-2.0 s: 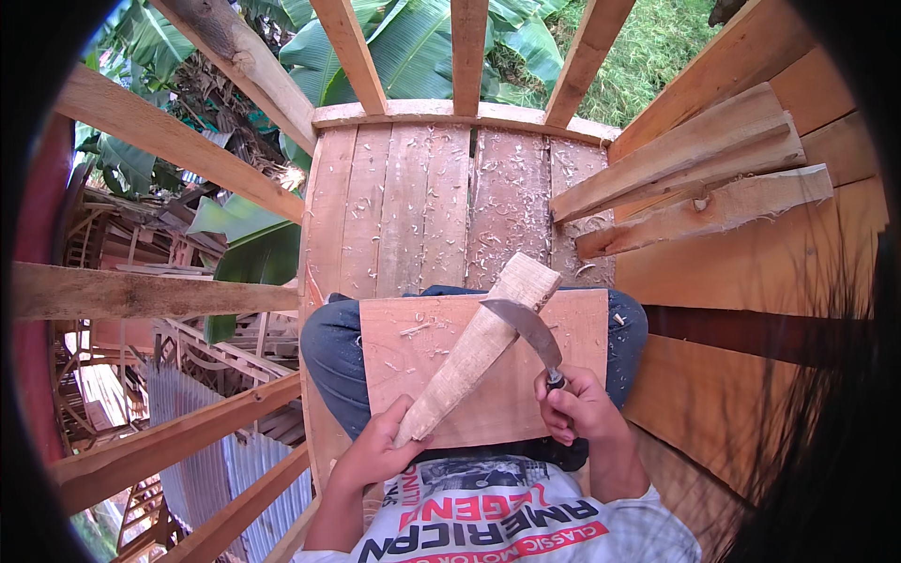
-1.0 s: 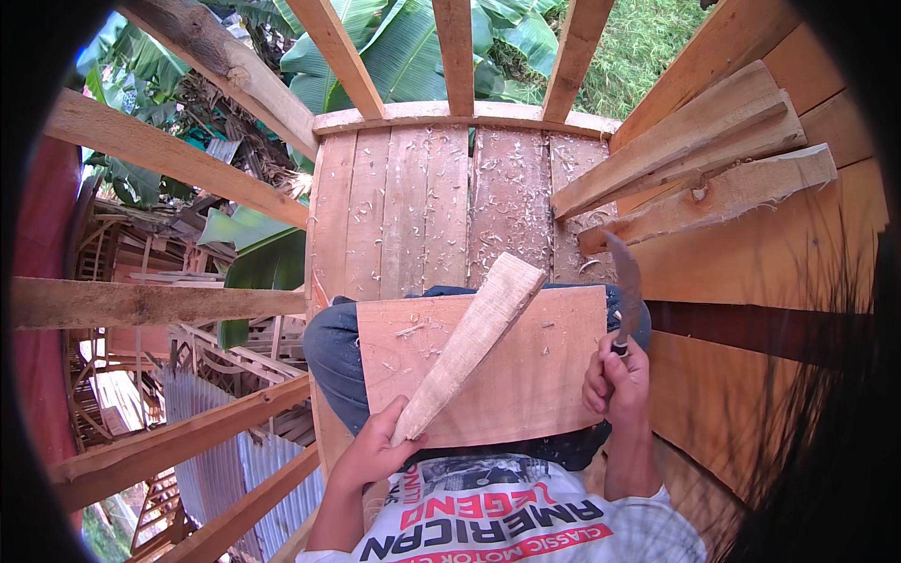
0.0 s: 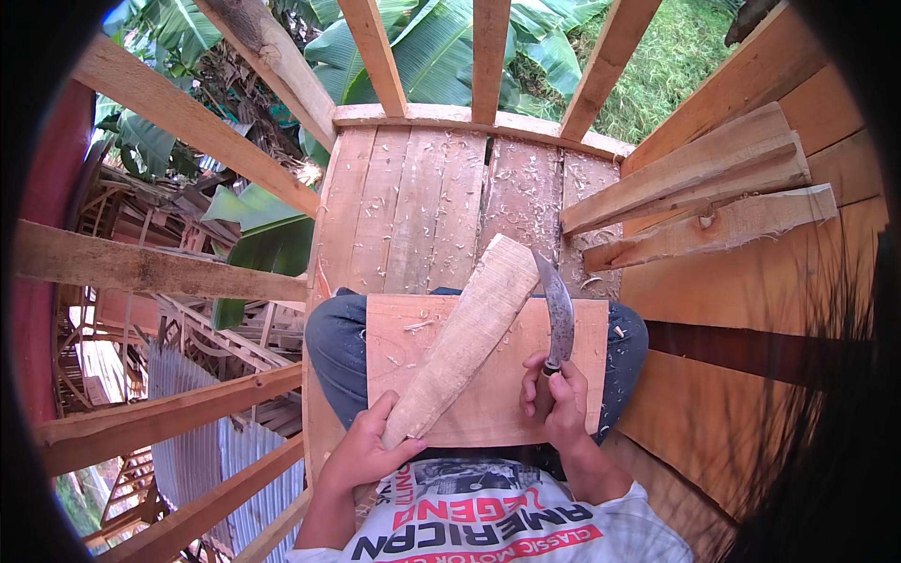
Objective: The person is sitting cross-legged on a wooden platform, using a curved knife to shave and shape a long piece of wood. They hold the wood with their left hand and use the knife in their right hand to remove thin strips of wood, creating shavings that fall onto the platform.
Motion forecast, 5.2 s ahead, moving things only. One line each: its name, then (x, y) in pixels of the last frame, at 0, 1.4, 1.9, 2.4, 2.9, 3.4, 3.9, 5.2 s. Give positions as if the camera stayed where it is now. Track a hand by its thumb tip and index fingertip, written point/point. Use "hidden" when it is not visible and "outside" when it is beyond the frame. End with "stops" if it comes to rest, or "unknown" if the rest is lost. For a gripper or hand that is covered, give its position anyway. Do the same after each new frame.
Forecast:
long tapered piece of wood: (465, 338) (507, 344) (516, 366) (499, 362) (513, 375) (507, 369) (489, 358) (487, 363)
curved knife: (560, 321) (546, 375) (571, 366) (552, 387) (558, 388) (554, 382) (537, 370) (509, 408)
left hand: (423, 444)/(415, 408) (464, 449)/(441, 415) (472, 466)/(450, 435) (459, 457)/(449, 434) (471, 470)/(457, 443) (462, 469)/(449, 447) (452, 461)/(439, 439) (445, 452)/(439, 436)
right hand: (556, 373)/(531, 363) (546, 389)/(573, 381) (569, 378)/(609, 366) (559, 394)/(597, 389) (548, 406)/(599, 391) (547, 394)/(604, 386) (533, 381)/(592, 373) (550, 423)/(540, 398)

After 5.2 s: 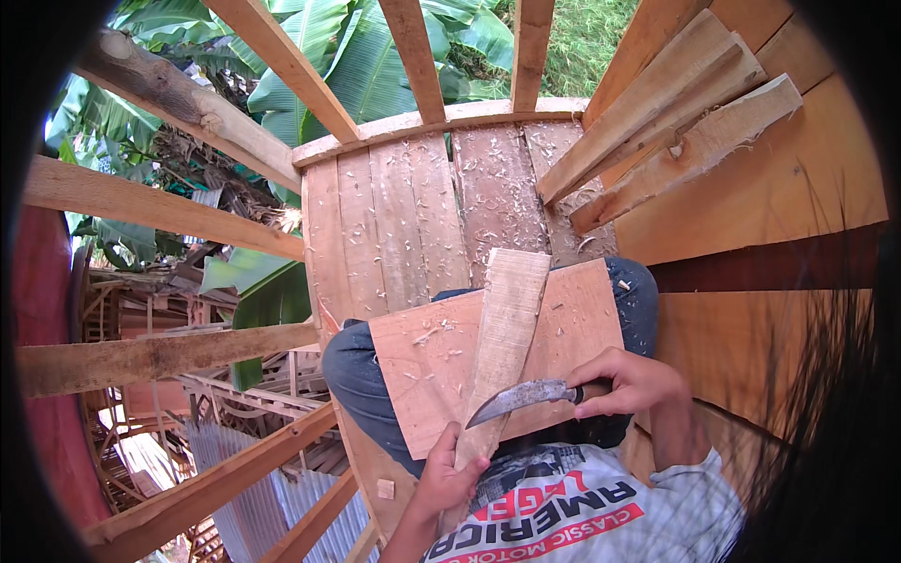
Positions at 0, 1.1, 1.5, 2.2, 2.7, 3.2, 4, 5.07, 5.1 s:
long tapered piece of wood: (501, 355) (498, 348) (514, 339) (535, 343) (554, 368) (530, 346) (533, 348) (522, 344) (521, 339)
curved knife: (532, 393) (590, 275) (568, 304) (543, 368) (593, 298) (537, 362) (556, 338) (527, 370) (535, 361)
left hand: (484, 452)/(474, 438) (491, 448)/(479, 428) (492, 438)/(477, 429) (510, 451)/(500, 429) (517, 462)/(509, 440) (502, 454)/(496, 435) (508, 459)/(499, 441) (498, 453)/(498, 424) (497, 454)/(498, 424)
right hand: (576, 397)/(560, 375) (612, 331)/(599, 307) (578, 352)/(572, 346) (546, 384)/(583, 370) (574, 328)/(612, 323) (536, 380)/(579, 359) (547, 353)/(598, 327) (568, 398)/(556, 383) (570, 394)/(557, 378)

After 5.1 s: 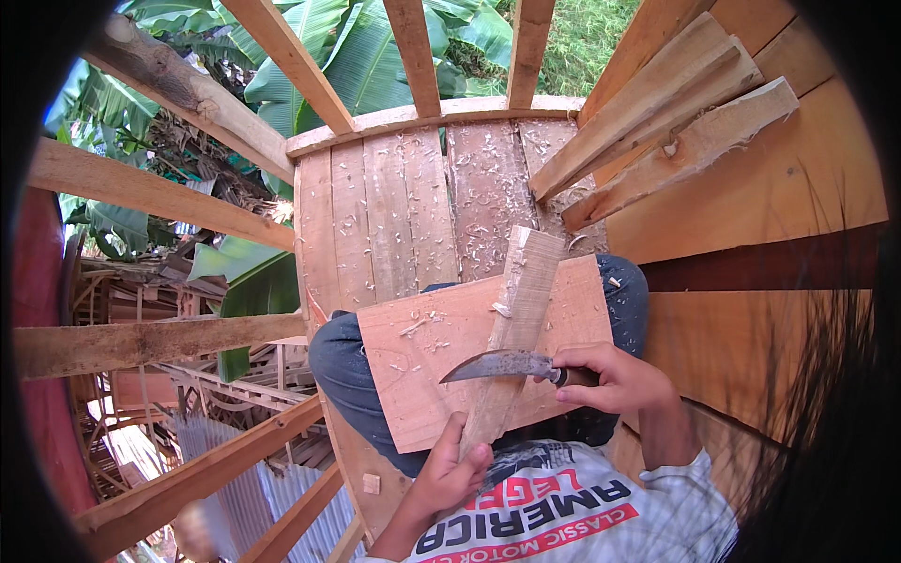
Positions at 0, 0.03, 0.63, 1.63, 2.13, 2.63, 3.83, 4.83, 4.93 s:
curved knife: (517, 363) (525, 355) (511, 371) (522, 371) (556, 294) (529, 352) (548, 315) (572, 288) (548, 324)
left hand: (486, 448)/(486, 418) (485, 448)/(486, 418) (482, 450)/(483, 421) (482, 441)/(484, 411) (480, 446)/(483, 415) (483, 444)/(487, 419) (487, 445)/(491, 411) (484, 433)/(493, 413) (479, 428)/(489, 414)
right hand: (558, 392)/(546, 378) (560, 389)/(547, 372) (554, 396)/(540, 380) (567, 392)/(553, 377) (577, 339)/(570, 327) (564, 385)/(552, 376) (566, 367)/(558, 357) (580, 340)/(574, 330) (572, 363)/(566, 353)

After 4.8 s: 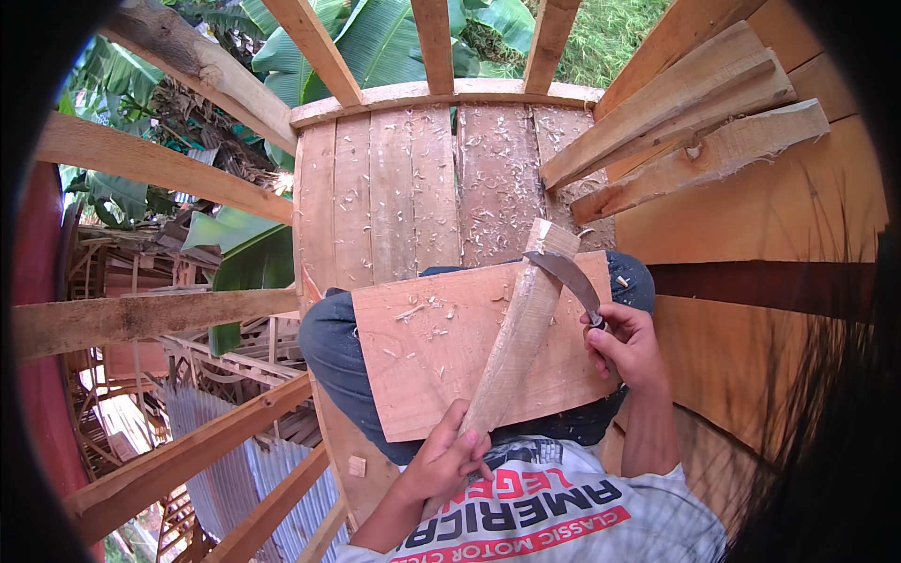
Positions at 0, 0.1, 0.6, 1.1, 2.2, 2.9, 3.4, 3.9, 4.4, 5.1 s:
long tapered piece of wood: (518, 332) (516, 334) (508, 325) (520, 331) (527, 340) (530, 347) (530, 353) (521, 332) (541, 339) (542, 346)
curved knife: (579, 284) (551, 319) (541, 342) (537, 344) (560, 311) (526, 377) (549, 346) (567, 362) (552, 356) (525, 380)
left hand: (476, 428)/(486, 407) (471, 423)/(482, 408) (485, 430)/(477, 417) (486, 445)/(471, 424) (483, 445)/(478, 426) (468, 446)/(471, 435) (470, 444)/(473, 436) (460, 432)/(466, 428) (466, 440)/(470, 436) (466, 438)/(470, 433)
right hand: (583, 340)/(577, 328) (572, 362)/(567, 352) (552, 366)/(566, 364) (537, 363)/(576, 351) (552, 332)/(584, 332) (581, 381)/(565, 388) (592, 362)/(583, 369) (597, 393)/(590, 387) (583, 388)/(575, 397) (580, 376)/(571, 390)

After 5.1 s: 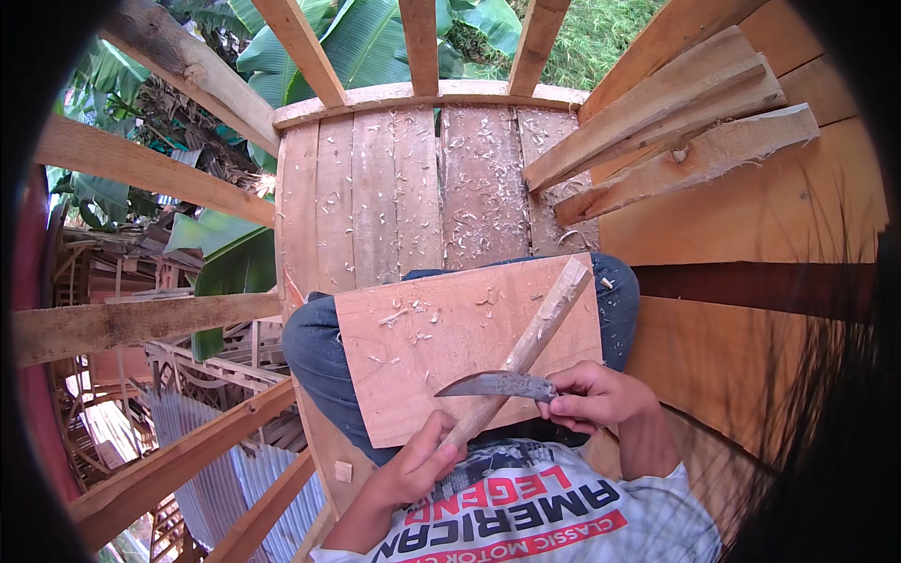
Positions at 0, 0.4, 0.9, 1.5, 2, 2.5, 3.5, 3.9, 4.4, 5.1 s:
long tapered piece of wood: (527, 349) (526, 348) (510, 350) (503, 351) (500, 348) (506, 339) (508, 345) (509, 351) (515, 338) (504, 339)
curved knife: (511, 384) (517, 380) (544, 328) (644, 271) (566, 304) (518, 367) (549, 322) (646, 270) (548, 308) (540, 311)
right hand: (566, 378)/(558, 393) (567, 373)/(562, 386) (565, 374)/(559, 390) (633, 325)/(621, 342) (587, 350)/(582, 370) (553, 391)/(548, 405) (569, 363)/(571, 379) (616, 328)/(611, 340) (559, 356)/(556, 368) (559, 356)/(558, 367)

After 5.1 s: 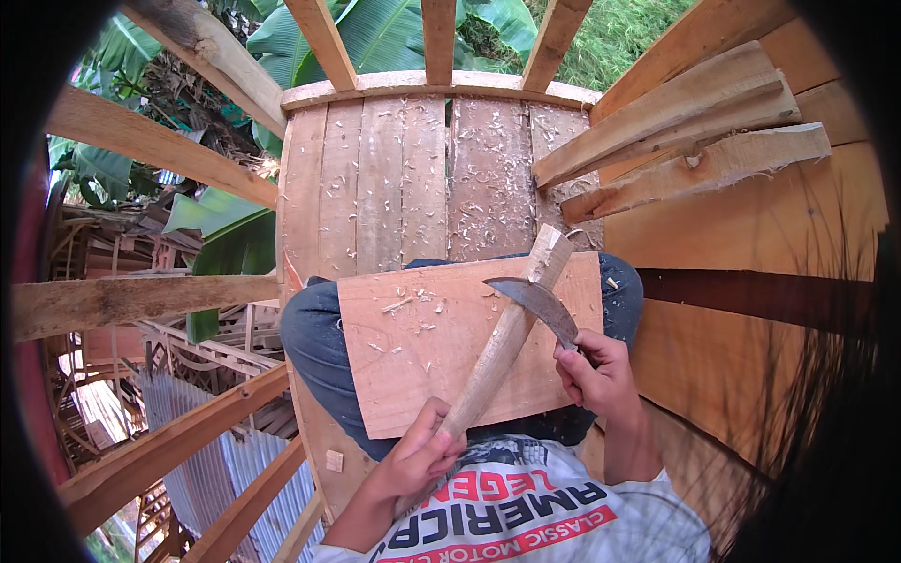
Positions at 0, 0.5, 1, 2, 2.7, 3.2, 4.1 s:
long tapered piece of wood: (508, 334) (519, 338) (519, 331) (502, 332) (496, 308) (483, 309) (488, 315)
curved knife: (546, 307) (605, 269) (528, 352) (592, 274) (560, 297) (567, 294) (519, 352)
left hand: (449, 429)/(458, 427) (455, 438)/(462, 435) (458, 437)/(461, 428) (455, 433)/(454, 424) (467, 420)/(437, 375) (476, 425)/(458, 392) (474, 430)/(458, 398)
right hand: (563, 353)/(561, 364) (616, 323)/(607, 337) (568, 360)/(565, 373) (603, 324)/(594, 329) (583, 350)/(590, 306) (567, 351)/(581, 322) (544, 363)/(554, 333)

